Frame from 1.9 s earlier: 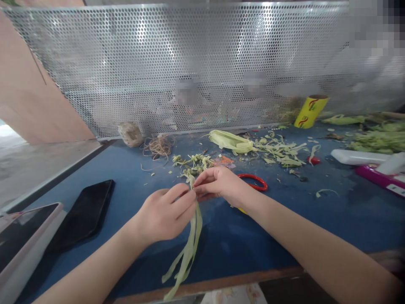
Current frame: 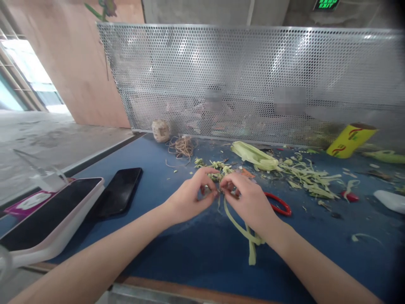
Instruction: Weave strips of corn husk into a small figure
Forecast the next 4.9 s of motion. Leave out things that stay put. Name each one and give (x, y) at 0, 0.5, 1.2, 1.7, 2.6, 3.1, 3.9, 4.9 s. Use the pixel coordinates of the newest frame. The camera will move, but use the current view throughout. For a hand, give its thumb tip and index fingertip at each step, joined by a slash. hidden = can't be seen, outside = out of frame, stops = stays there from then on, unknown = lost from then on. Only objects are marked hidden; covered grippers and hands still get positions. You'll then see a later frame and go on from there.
bundle of corn husk strips: (239, 226) (238, 228) (243, 230) (248, 223) (246, 217) (240, 226) (246, 223) (248, 213)
left hand: (213, 194)/(219, 174) (216, 192)/(213, 161) (217, 195)/(211, 155) (217, 192)/(207, 152) (209, 189)/(216, 190) (208, 186)/(208, 187) (214, 195)/(215, 195) (212, 197)/(213, 199)
right hand: (228, 190)/(222, 190) (225, 192)/(220, 194) (223, 196)/(221, 200) (225, 195)/(227, 199) (224, 190)/(220, 191) (227, 194)/(222, 199) (227, 189)/(227, 194) (225, 200)/(221, 194)

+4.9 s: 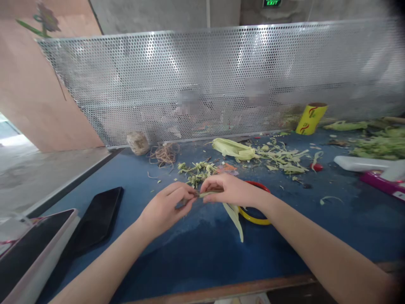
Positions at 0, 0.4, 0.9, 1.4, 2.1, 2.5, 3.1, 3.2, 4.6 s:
bundle of corn husk strips: (228, 208) (232, 207) (233, 206) (223, 199) (219, 205) (221, 205) (216, 205) (216, 205) (223, 207)
red and yellow scissors: (254, 204) (254, 204) (254, 204) (249, 199) (278, 176) (250, 206) (238, 210) (237, 211) (232, 208)
left hand: (193, 201)/(194, 203) (195, 209)/(207, 205) (193, 203)/(198, 206) (197, 208)/(203, 212) (192, 206)/(195, 210) (189, 205)/(196, 207) (192, 207)/(199, 211) (193, 207)/(199, 211) (268, 154)/(274, 147)
right hand: (205, 202)/(202, 196) (210, 203)/(206, 205) (210, 200)/(208, 203) (252, 204)/(244, 194) (272, 183)/(273, 167) (247, 211)/(242, 194) (236, 216)/(233, 200) (234, 216)/(233, 201) (228, 212)/(228, 201)

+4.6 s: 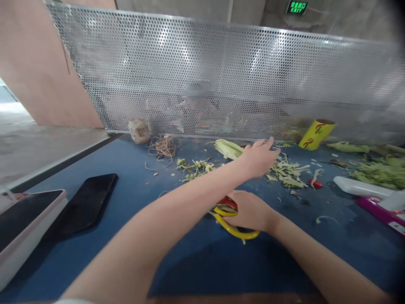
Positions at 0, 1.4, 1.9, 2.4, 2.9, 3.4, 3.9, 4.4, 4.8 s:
bundle of corn husk strips: (218, 211) hidden hidden (216, 212) (213, 199) (192, 170) (203, 173) (198, 179) (195, 183)
red and yellow scissors: (228, 215) (264, 205) stops
right hand: (222, 217)/(224, 206) (182, 164)/(172, 150) (138, 144)/(133, 142) (176, 145)/(175, 142) (226, 158)/(220, 159) (187, 193)/(185, 197) (200, 181)/(191, 187) (199, 184)/(191, 191) (196, 187)/(185, 185)

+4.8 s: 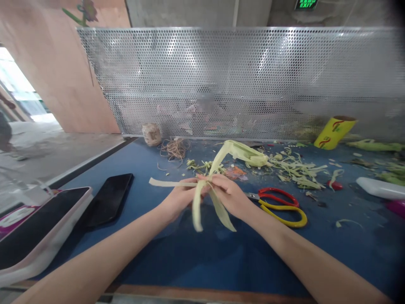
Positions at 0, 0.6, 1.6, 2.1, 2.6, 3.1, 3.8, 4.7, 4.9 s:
bundle of corn husk strips: (206, 181) (205, 183) (212, 180) (213, 181) (212, 181) (214, 185) (200, 181) (202, 179) (206, 184)
left hand: (213, 187)/(209, 191) (210, 188)/(208, 192) (205, 178)/(205, 187) (198, 177)/(200, 185) (205, 190)/(206, 189) (203, 189)/(207, 179) (199, 178)/(198, 179) (205, 178)/(206, 181) (206, 181)/(208, 188)
right hand: (207, 185)/(196, 183) (209, 184)/(200, 191) (211, 180)/(211, 181) (208, 183)/(209, 178) (211, 177)/(207, 181) (210, 180)/(208, 194) (212, 174)/(201, 176) (209, 179)/(204, 187) (211, 176)/(207, 184)

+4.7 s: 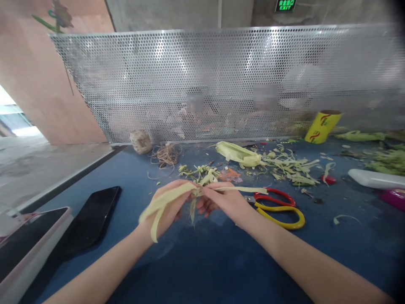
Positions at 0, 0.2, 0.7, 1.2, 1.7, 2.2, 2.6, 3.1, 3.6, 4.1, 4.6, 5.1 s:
bundle of corn husk strips: (192, 189) (197, 194) (199, 194) (195, 193) (193, 191) (192, 195) (196, 198) (193, 190) (193, 199) (202, 187) (201, 193) (199, 193)
left hand: (194, 188)/(197, 190) (196, 191)/(199, 199) (199, 200)/(197, 195) (195, 187)/(198, 189) (192, 184)/(189, 188) (191, 186)/(192, 193) (192, 185)/(194, 203) (191, 187)/(188, 188) (195, 190)/(189, 189) (197, 195)/(193, 194) (199, 197)/(192, 189) (194, 193)/(186, 186)
right hand: (199, 189)/(194, 198) (202, 185)/(197, 194) (199, 191)/(197, 198) (203, 182)/(204, 180) (200, 190)/(194, 195) (203, 191)/(200, 206) (205, 181)/(200, 206) (202, 196)/(218, 215) (195, 210)/(191, 209) (201, 189)/(200, 191) (200, 189)/(204, 204) (209, 194)/(219, 196)

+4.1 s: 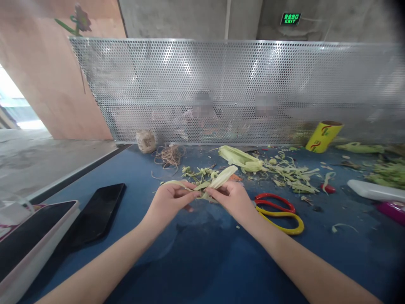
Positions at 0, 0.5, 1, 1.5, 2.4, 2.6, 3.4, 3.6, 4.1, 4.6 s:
bundle of corn husk strips: (206, 187) (206, 194) (203, 193) (202, 194) (204, 201) (203, 200) (207, 198) (207, 198) (209, 198) (207, 203)
left hand: (202, 195)/(199, 194) (204, 197)/(197, 189) (200, 193)/(192, 186) (205, 199)/(197, 196) (208, 212)/(208, 206) (209, 212)/(209, 207) (209, 210)/(213, 199) (206, 210)/(213, 198) (210, 207)/(213, 204) (209, 206)/(206, 203)
right hand: (206, 190)/(205, 192) (204, 189)/(207, 204) (213, 195)/(222, 197) (205, 208)/(205, 203) (211, 200)/(212, 202) (210, 201)/(211, 198) (208, 199)/(212, 199) (208, 196)/(216, 198) (207, 198)/(219, 205) (213, 195)/(210, 194)

